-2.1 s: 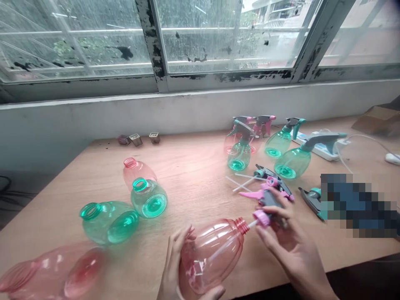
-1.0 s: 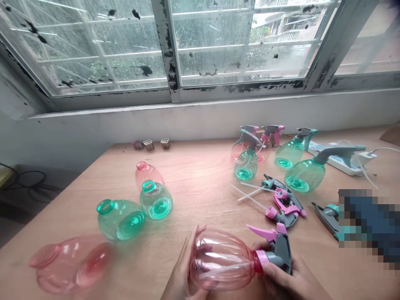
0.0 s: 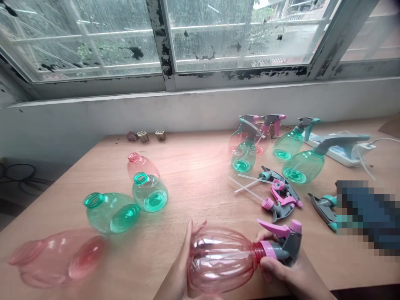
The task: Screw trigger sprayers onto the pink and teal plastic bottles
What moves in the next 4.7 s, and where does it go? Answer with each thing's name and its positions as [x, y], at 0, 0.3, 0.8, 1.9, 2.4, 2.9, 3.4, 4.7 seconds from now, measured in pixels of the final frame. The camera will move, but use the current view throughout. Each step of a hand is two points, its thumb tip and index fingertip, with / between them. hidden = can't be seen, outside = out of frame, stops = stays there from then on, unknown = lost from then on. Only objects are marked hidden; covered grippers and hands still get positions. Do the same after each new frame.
translucent pink plastic bottle: [222, 259] [224, 257] [222, 257] [223, 253] [225, 251] [226, 253] [225, 250] [224, 255]
left hand: outside/[189, 221] [220, 298]/[191, 221] outside/[190, 224] [211, 280]/[192, 224] [213, 279]/[192, 223] [216, 291]/[195, 224] [212, 286]/[191, 223] [218, 291]/[192, 221]
right hand: [258, 256]/[258, 246] [258, 256]/[257, 252] [255, 255]/[254, 247] [254, 255]/[257, 250] [257, 247]/[258, 240] [255, 245]/[257, 245] [256, 248]/[258, 240] [254, 251]/[253, 241]

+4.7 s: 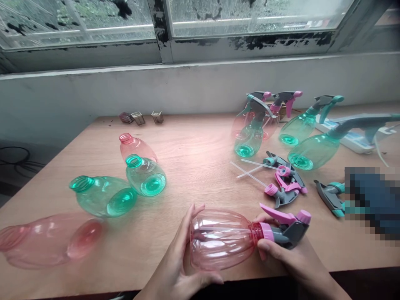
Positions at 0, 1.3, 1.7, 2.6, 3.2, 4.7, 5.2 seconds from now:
left hand: [216, 273]/[190, 206] [215, 282]/[192, 210] [214, 265]/[192, 209] [215, 283]/[188, 208] [215, 278]/[189, 207] [208, 257]/[190, 208] [212, 266]/[192, 208]
right hand: [254, 236]/[252, 226] [258, 232]/[255, 224] [260, 230]/[259, 219] [258, 234]/[257, 229] [257, 237]/[256, 227] [259, 234]/[256, 229] [259, 234]/[257, 228]

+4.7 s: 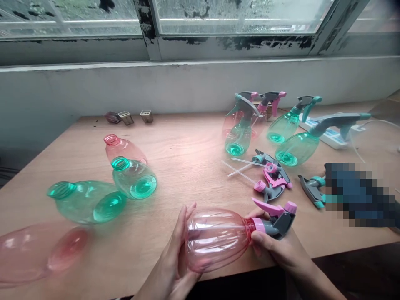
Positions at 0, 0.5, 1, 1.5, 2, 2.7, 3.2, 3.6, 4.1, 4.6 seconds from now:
left hand: [200, 257]/[181, 210] [204, 266]/[183, 210] [205, 270]/[184, 211] [205, 272]/[184, 209] [205, 269]/[181, 209] [204, 276]/[184, 208] [206, 270]/[186, 210] [204, 270]/[185, 211] [207, 271]/[187, 208] [208, 270]/[188, 208]

